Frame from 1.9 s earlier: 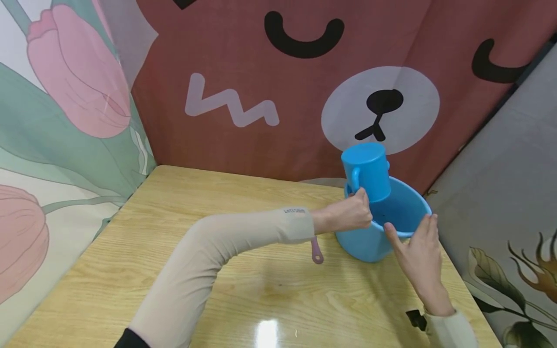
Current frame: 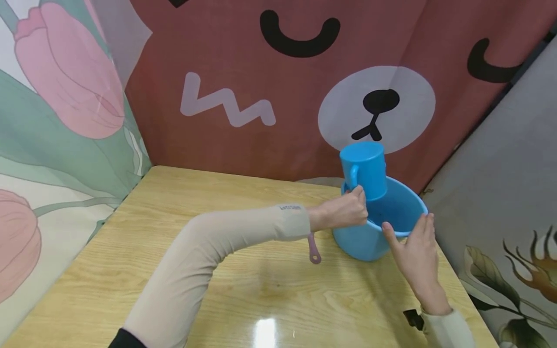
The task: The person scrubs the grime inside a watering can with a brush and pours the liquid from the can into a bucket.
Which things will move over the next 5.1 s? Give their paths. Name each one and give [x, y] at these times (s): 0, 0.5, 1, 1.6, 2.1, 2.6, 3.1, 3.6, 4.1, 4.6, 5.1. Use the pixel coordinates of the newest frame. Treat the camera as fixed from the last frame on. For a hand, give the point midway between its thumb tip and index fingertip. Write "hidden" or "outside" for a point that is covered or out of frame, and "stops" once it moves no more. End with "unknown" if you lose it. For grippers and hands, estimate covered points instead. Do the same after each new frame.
small blue watering can: [364, 170] [364, 171] [364, 171] [363, 170] [361, 170] [359, 169] [356, 168] [347, 164] [343, 164] [337, 164] [324, 169]
left hand: [358, 205] [356, 204] [356, 200] [356, 203] [356, 205] [355, 203] [356, 197] [356, 189] [353, 187] [347, 184] [328, 178]

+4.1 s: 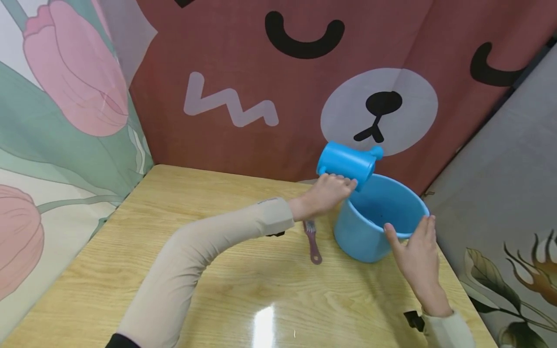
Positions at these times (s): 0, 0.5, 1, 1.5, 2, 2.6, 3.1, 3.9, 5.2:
small blue watering can: [346, 165] [340, 165] [327, 170] [324, 180] [313, 181] [296, 180] [281, 177] [249, 179] [217, 199]
left hand: [356, 188] [349, 184] [331, 179] [323, 181] [310, 180] [291, 177] [274, 175] [240, 182] [207, 203]

